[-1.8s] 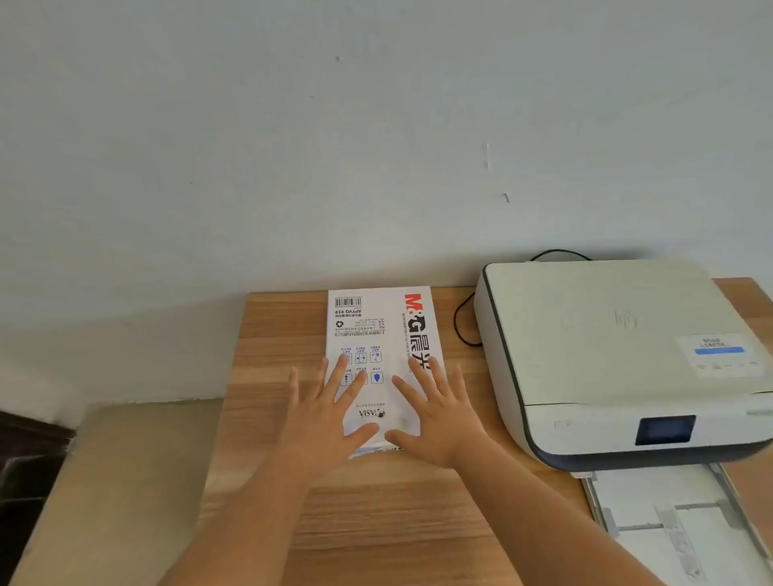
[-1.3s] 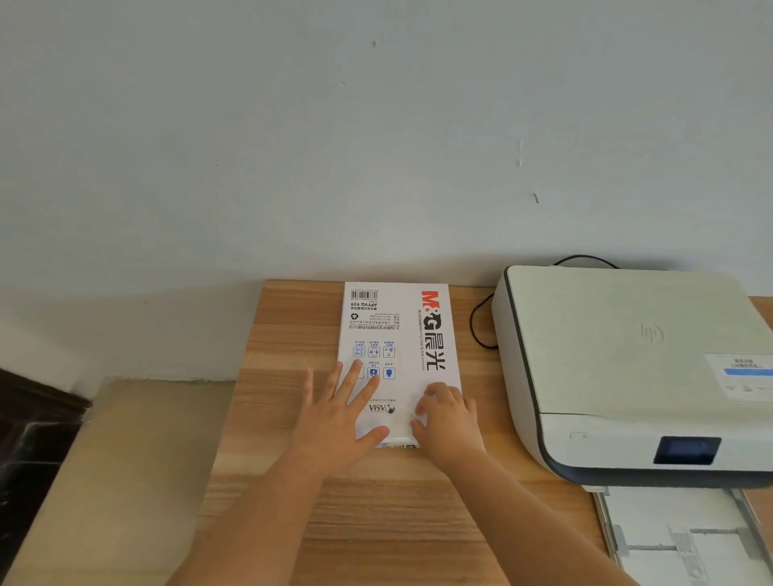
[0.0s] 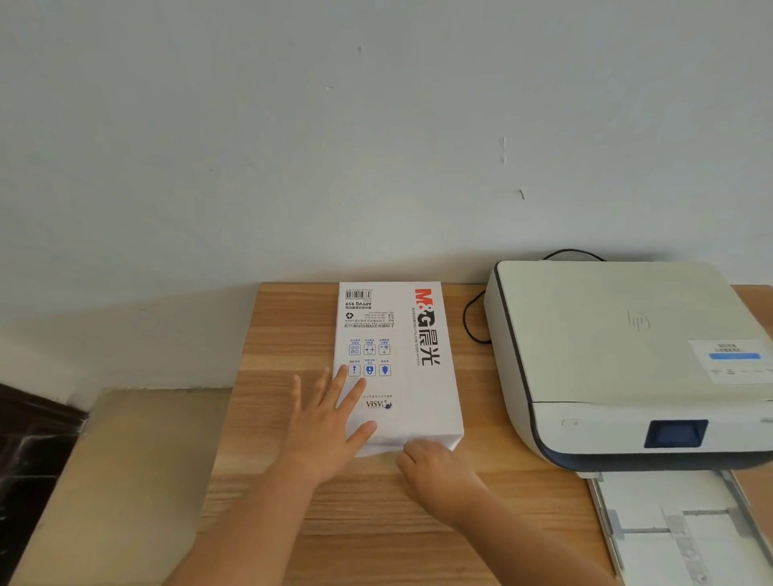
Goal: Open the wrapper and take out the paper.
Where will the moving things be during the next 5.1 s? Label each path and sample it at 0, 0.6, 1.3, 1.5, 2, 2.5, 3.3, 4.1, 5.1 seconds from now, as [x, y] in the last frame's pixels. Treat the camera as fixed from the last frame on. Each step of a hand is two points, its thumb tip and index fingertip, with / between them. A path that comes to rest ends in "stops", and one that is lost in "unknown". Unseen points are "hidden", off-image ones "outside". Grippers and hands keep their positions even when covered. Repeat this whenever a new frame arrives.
left hand: [373, 418]/[362, 372] [385, 429]/[372, 381] [398, 444]/[392, 389] [404, 445]/[399, 389] [412, 457]/[405, 390] [412, 454]/[404, 411] [420, 431]/[404, 428] [391, 478]/[384, 453] [367, 436]/[377, 426]
right hand: [423, 506]/[418, 492] [426, 484]/[427, 474] [464, 462]/[463, 411] [467, 460]/[467, 410] [469, 458]/[471, 414] [466, 458]/[470, 413] [424, 442]/[446, 402] [426, 435]/[441, 391] [428, 433]/[443, 390]

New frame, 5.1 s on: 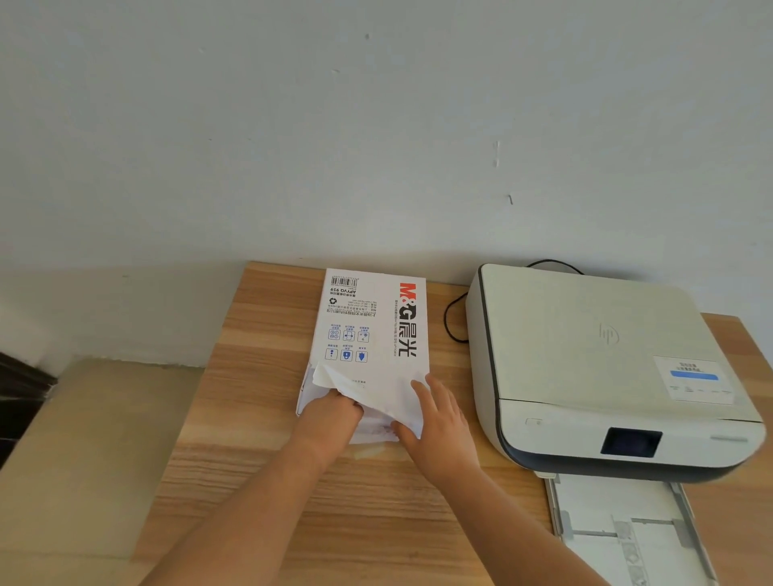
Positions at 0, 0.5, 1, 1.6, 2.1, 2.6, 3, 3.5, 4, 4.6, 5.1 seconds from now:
white paper sheets: hidden hidden hidden hidden [367, 444] [375, 462] [373, 468] [360, 484] [360, 491] [357, 504] [356, 533]
left hand: [337, 418]/[347, 410] [319, 474]/[340, 449] [311, 463]/[336, 437] [315, 451]/[341, 424] [326, 477]/[346, 450] [312, 517]/[334, 500] [345, 523]/[337, 478] [312, 463]/[302, 435] [315, 469]/[314, 442] [305, 495]/[311, 466] [299, 509]/[305, 503]
right hand: [396, 419]/[415, 380] [396, 420]/[413, 380] [397, 423]/[413, 382] [397, 421]/[414, 381] [393, 437]/[411, 392] [426, 448]/[449, 427] [425, 466]/[428, 452] [425, 497]/[420, 489] [407, 490]/[418, 458] [416, 497]/[415, 490] [428, 538]/[432, 537]

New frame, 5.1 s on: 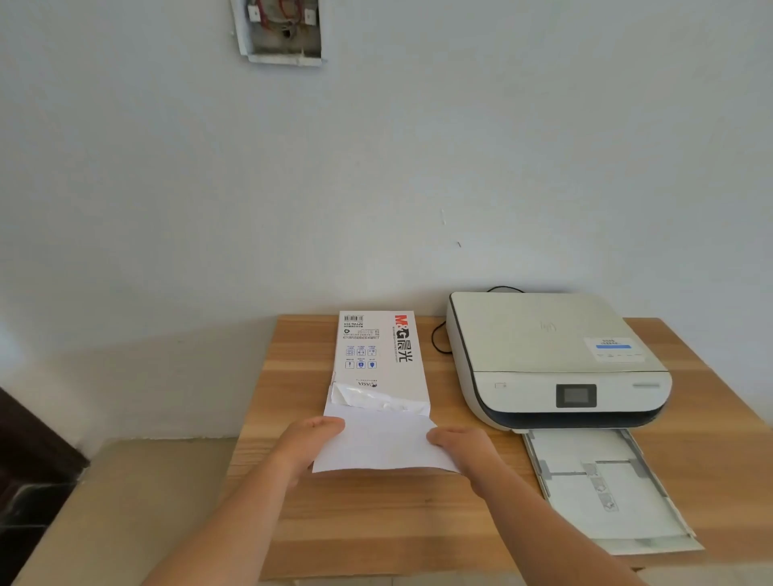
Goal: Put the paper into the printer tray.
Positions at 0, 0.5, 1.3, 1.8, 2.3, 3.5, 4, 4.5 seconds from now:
white paper sheets: [382, 439] [388, 474] [450, 436] [508, 444] [607, 441] [657, 439] [668, 460] [662, 494]
left hand: [343, 425]/[346, 426] [341, 462]/[343, 462] [394, 461]/[401, 440] [454, 462]/[458, 443] [559, 461]/[562, 442] [618, 456]/[613, 440] [636, 480]/[628, 461] [630, 517]/[619, 495]
right hand: [429, 435]/[431, 435] [438, 479]/[441, 471] [520, 477]/[513, 437] [580, 489]/[575, 451] [680, 475]/[666, 440] [730, 469]/[710, 437] [734, 487]/[713, 455] [729, 525]/[710, 493]

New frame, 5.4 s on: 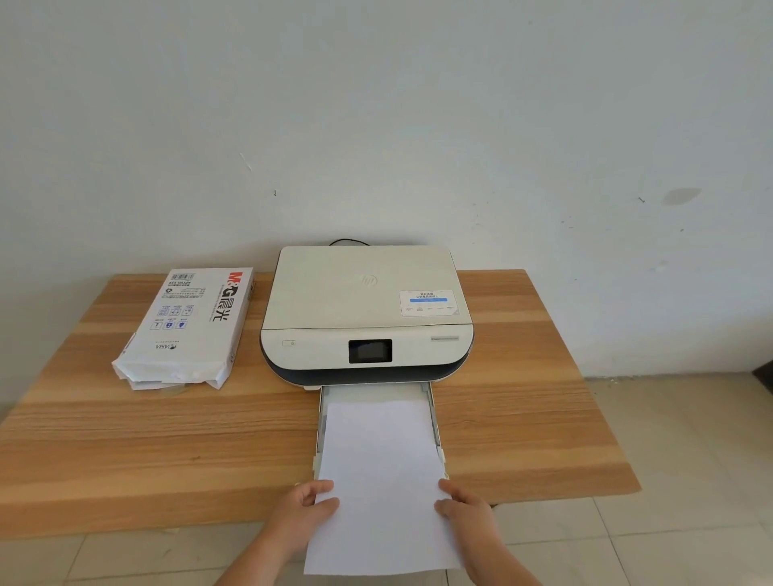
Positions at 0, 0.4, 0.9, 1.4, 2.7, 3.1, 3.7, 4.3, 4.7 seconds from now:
white paper sheets: [382, 483] [379, 472] [376, 463] [377, 452] [376, 429] stops
left hand: [337, 508]/[334, 491] [335, 492]/[333, 481] [332, 489]/[330, 475] [330, 475]/[329, 459] [314, 447]/[322, 429] [319, 432]/[323, 419] [347, 478]/[363, 438] [348, 475]/[365, 433] [346, 476]/[368, 430]
right hand: [434, 512]/[434, 487] [436, 497]/[434, 478] [430, 487]/[431, 471] [430, 470]/[430, 455] [422, 426]/[424, 412] [431, 423]/[428, 409] [402, 479]/[388, 429] [404, 475]/[391, 429] [404, 477]/[391, 423]

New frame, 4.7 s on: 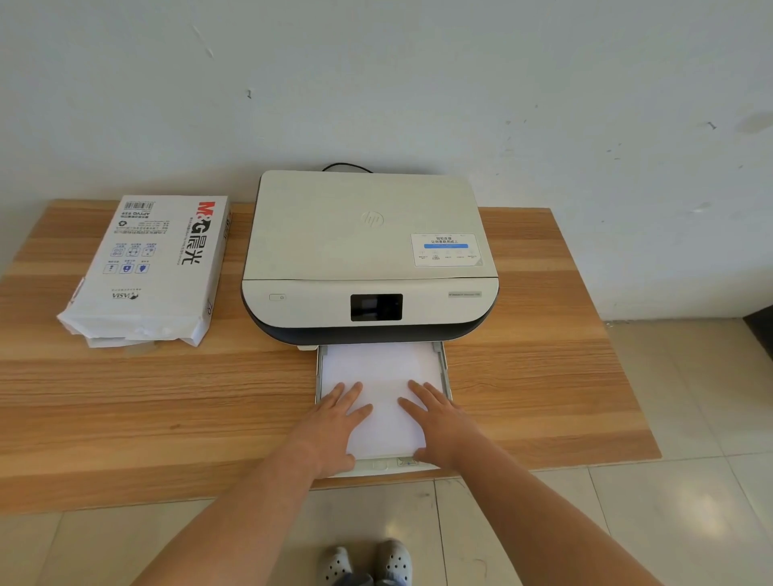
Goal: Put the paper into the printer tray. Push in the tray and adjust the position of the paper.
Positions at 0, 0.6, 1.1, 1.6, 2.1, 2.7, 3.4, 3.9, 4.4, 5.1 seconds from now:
left hand: [350, 449]/[374, 397] [353, 450]/[375, 392] [354, 450]/[377, 393] [356, 451]/[380, 397] [356, 451]/[381, 398] [354, 451]/[380, 399] [354, 450]/[381, 398] [350, 393]/[342, 366] [334, 372]/[320, 383] [317, 379]/[315, 386]
right hand: [414, 448]/[399, 390] [415, 448]/[398, 388] [414, 450]/[399, 391] [414, 451]/[401, 392] [413, 453]/[399, 390] [413, 454]/[398, 389] [413, 455]/[397, 390] [444, 378]/[449, 371] [449, 375]/[451, 386] [450, 376]/[448, 381]

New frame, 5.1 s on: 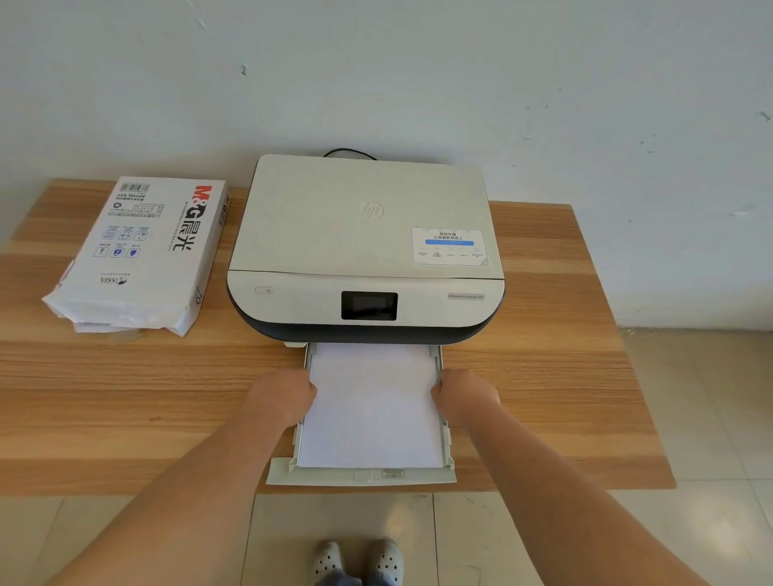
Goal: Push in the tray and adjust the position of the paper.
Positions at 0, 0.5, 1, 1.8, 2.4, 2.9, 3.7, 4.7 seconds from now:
left hand: [303, 378]/[302, 385] [306, 377]/[304, 381] [313, 376]/[306, 383] [307, 382]/[305, 384] [341, 413]/[330, 397] [358, 492]/[352, 422] [352, 481]/[344, 411] [353, 444]/[341, 379]
right hand: [445, 383]/[443, 388] [448, 385]/[443, 385] [445, 385]/[441, 389] [447, 388]/[440, 386] [411, 404]/[424, 392] [387, 492]/[394, 422] [389, 478]/[397, 411] [391, 445]/[400, 376]

